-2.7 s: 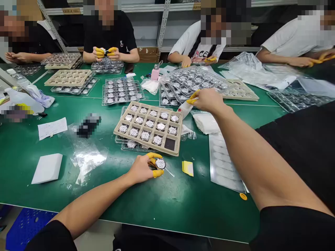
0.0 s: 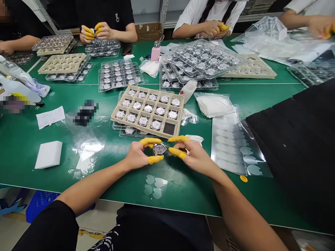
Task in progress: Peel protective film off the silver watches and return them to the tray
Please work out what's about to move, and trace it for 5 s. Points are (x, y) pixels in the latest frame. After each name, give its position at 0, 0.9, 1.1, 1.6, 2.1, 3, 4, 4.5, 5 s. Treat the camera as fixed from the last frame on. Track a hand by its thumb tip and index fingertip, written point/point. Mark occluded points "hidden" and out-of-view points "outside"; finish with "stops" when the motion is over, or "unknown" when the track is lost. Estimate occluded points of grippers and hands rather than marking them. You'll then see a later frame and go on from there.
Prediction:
right hand: (172, 149)/(171, 155) (161, 149)/(162, 147) (159, 149)/(162, 146) (159, 147)/(162, 147) (159, 147)/(162, 147) (162, 144)/(163, 152) (161, 144)/(162, 145) (155, 150)/(159, 147) (159, 146)/(161, 149)

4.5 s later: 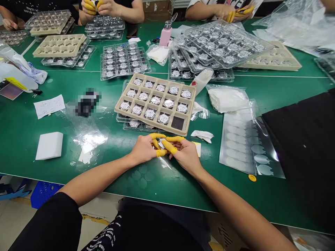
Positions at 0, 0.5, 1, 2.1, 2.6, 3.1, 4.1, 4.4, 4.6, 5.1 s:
silver watch: (162, 144) (165, 143) (178, 122) stops
silver watch: (164, 118) (164, 118) (164, 118) (168, 148) (164, 141) (164, 139) (165, 140) (164, 142) stops
small white wiping cloth: (202, 135) (202, 135) (202, 135) (202, 135) (194, 133) (186, 132) (204, 126) (167, 141) (168, 142) (175, 149)
left hand: (165, 153)/(165, 139) (166, 154)/(166, 137) (169, 156)/(167, 151) (169, 162)/(171, 142) (167, 153)/(166, 136) (168, 151)/(165, 134) (168, 152)/(166, 135) (167, 154)/(165, 136) (166, 155)/(166, 138) (167, 157)/(167, 140)
right hand: (162, 146)/(165, 142) (166, 142)/(168, 144) (182, 120)/(185, 121) (163, 153)/(172, 138) (200, 134)/(202, 133) (190, 137)/(191, 136) (203, 129)/(205, 129) (172, 146)/(164, 146) (168, 142)/(165, 140) (168, 144)/(166, 143)

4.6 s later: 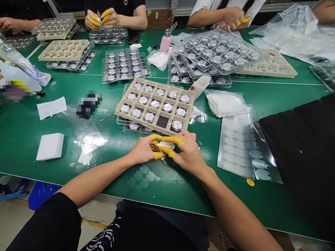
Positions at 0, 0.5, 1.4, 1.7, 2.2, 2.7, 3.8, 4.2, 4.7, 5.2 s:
silver watch: (163, 146) (163, 147) (166, 146) (166, 148) (167, 154) (165, 147) stops
small white wiping cloth: (167, 145) (174, 152) (194, 144) hidden hidden hidden (190, 137) stops
left hand: (165, 157)/(165, 141) (165, 160)/(167, 142) (169, 157)/(166, 139) (169, 159)/(167, 141) (166, 161)/(169, 148) (168, 158)/(167, 141) stops
right hand: (167, 145)/(165, 143) (167, 147)/(165, 146) (185, 136)/(186, 137) (179, 150)/(173, 142) (177, 152)/(176, 151) (187, 139)/(188, 138) (169, 146)/(169, 145) (168, 146)/(168, 145) (168, 146)/(168, 146) (176, 142)/(176, 139)

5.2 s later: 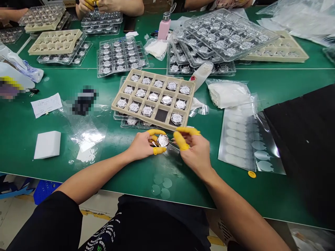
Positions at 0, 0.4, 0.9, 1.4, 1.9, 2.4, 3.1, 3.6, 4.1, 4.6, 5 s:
silver watch: (163, 140) (164, 141) (164, 142) (163, 140) (163, 140) (164, 141) (168, 111) (165, 113) (161, 115) stops
silver watch: (147, 111) (147, 111) (147, 111) (147, 111) (147, 111) (147, 111) (147, 111) (147, 110) (165, 146) (163, 140) (158, 142)
small white wiping cloth: (189, 131) (189, 131) (189, 131) (189, 131) (189, 131) (189, 131) hidden hidden hidden (188, 130) (161, 144)
left hand: (165, 152)/(165, 135) (164, 152)/(165, 136) (165, 153)/(166, 136) (165, 152)/(165, 136) (165, 152)/(165, 135) (165, 151)/(165, 136) (168, 152)/(167, 134) (165, 144)/(162, 131) (167, 158)/(168, 139) (166, 150)/(165, 133) (165, 152)/(165, 135)
right hand: (175, 136)/(175, 133) (166, 139)/(167, 145) (168, 138)/(168, 144) (164, 140)/(172, 129) (162, 142)/(173, 123) (169, 139)/(174, 121) (171, 112)/(172, 111) (146, 113)/(150, 109) (164, 150)/(172, 134) (187, 129)/(193, 129) (167, 143)/(165, 142)

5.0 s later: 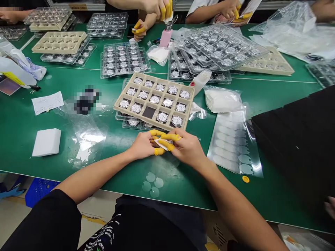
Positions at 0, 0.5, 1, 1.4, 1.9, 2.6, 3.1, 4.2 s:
silver watch: (161, 142) (161, 143) (161, 142) (164, 142) (164, 144) (165, 144) (167, 146) (164, 140)
small white wiping cloth: (163, 144) (168, 144) (167, 144) (172, 147) (172, 147) (176, 150) (192, 139) (192, 139)
right hand: (169, 143)/(167, 142) (169, 143)/(168, 143) (170, 141)/(168, 141) (169, 143)/(167, 144) (168, 144)/(167, 143) (167, 146)/(166, 145) (186, 141)/(186, 132) (175, 139)/(176, 137)

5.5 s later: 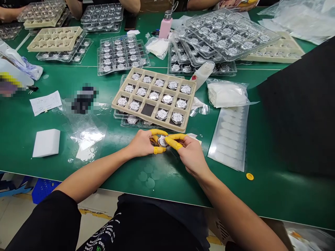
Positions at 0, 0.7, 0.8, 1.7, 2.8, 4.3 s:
silver watch: (163, 141) (163, 141) (164, 141) (164, 142) (165, 139) (144, 110)
silver watch: (135, 105) (135, 105) (135, 105) (135, 105) (135, 105) (170, 143)
left hand: (164, 151)/(167, 136) (165, 151)/(167, 136) (165, 151)/(167, 136) (164, 154)/(168, 137) (168, 156)/(170, 132) (169, 158)/(170, 131)
right hand: (164, 141)/(167, 139) (165, 138)/(168, 137) (174, 133)/(173, 132) (166, 138)/(166, 145) (166, 137)/(174, 124) (166, 143)/(174, 128)

